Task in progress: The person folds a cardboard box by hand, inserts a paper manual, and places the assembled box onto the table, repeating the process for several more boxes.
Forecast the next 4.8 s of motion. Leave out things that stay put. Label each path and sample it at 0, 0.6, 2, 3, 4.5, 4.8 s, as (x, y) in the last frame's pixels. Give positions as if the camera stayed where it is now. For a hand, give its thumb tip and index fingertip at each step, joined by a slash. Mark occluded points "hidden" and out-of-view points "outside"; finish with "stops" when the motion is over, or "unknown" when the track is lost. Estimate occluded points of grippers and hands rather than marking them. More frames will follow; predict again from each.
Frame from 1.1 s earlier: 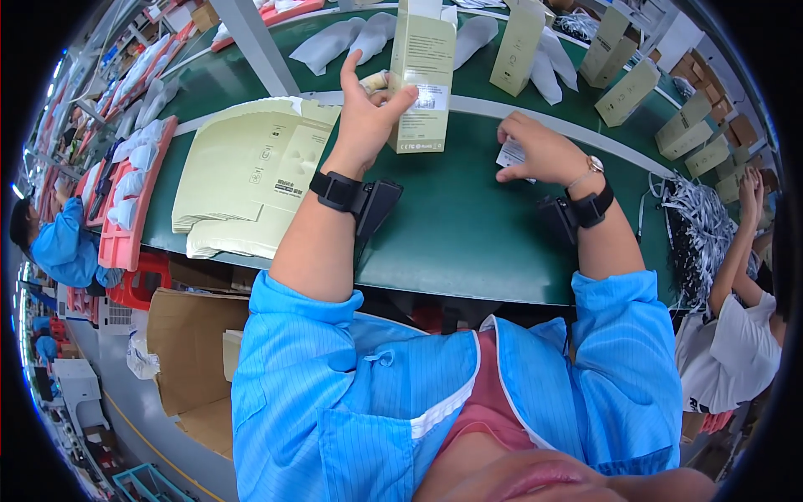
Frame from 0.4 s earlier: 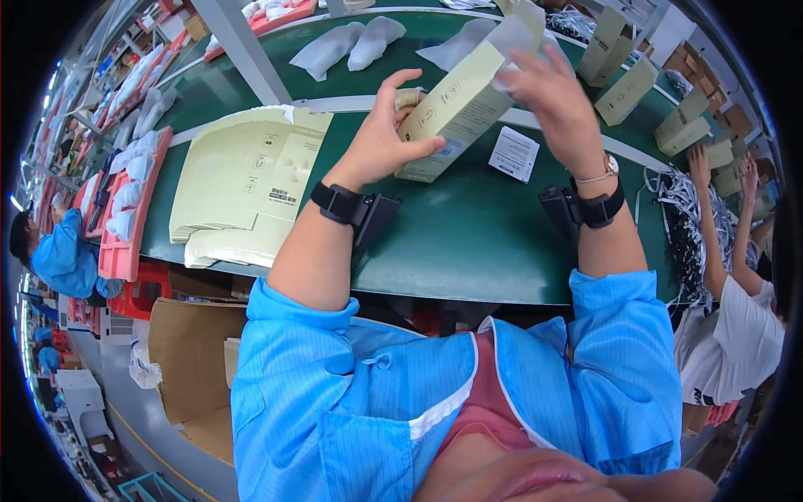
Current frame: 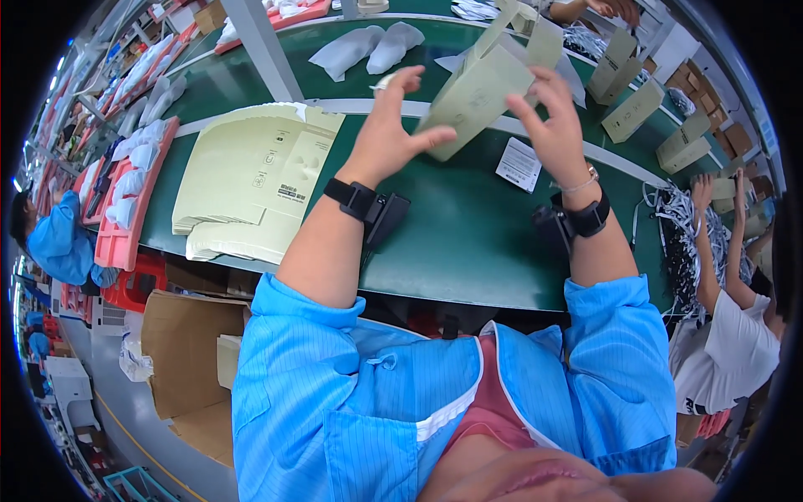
pale green cardboard box: (479, 90) (602, 72) stops
pale green cardboard box: hidden (277, 165) (469, 124) (465, 73) (472, 52) (514, 58)
left hand: (447, 135)/(419, 72) (363, 119)/(345, 89) (450, 139)/(472, 107) (436, 116)/(379, 51) (403, 113)/(368, 70) (365, 130)/(339, 98)
right hand: (512, 99)/(521, 88) (525, 61)/(542, 42) (503, 106)/(488, 52) (479, 143)/(483, 92) (493, 46)/(499, 35) (532, 55)/(534, 33)

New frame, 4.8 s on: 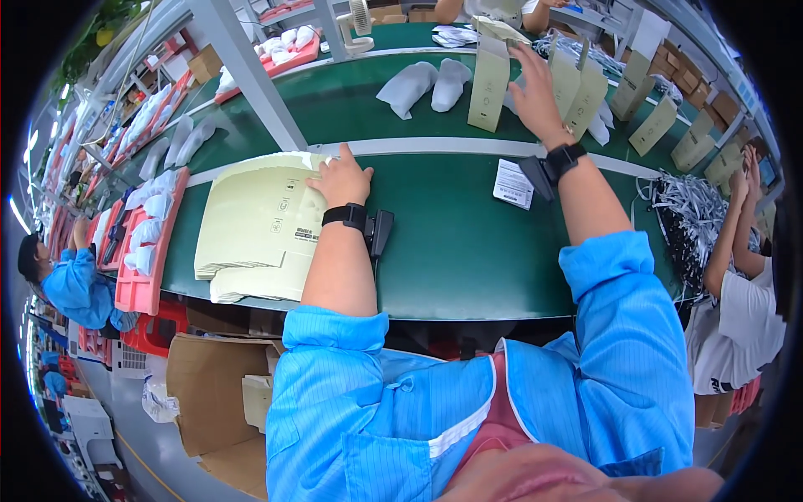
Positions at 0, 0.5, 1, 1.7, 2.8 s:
pale green cardboard box: (289, 216) (310, 205) (441, 118) (485, 147) (462, 161)
left hand: (368, 172)/(340, 144) (371, 159)/(357, 131) (420, 168)/(392, 104) (437, 173)/(430, 135) (449, 177)/(441, 127)
right hand: (510, 79)/(508, 58) (452, 173)/(440, 152) (465, 137)/(463, 118) (472, 139)/(469, 87) (479, 152)/(455, 131)

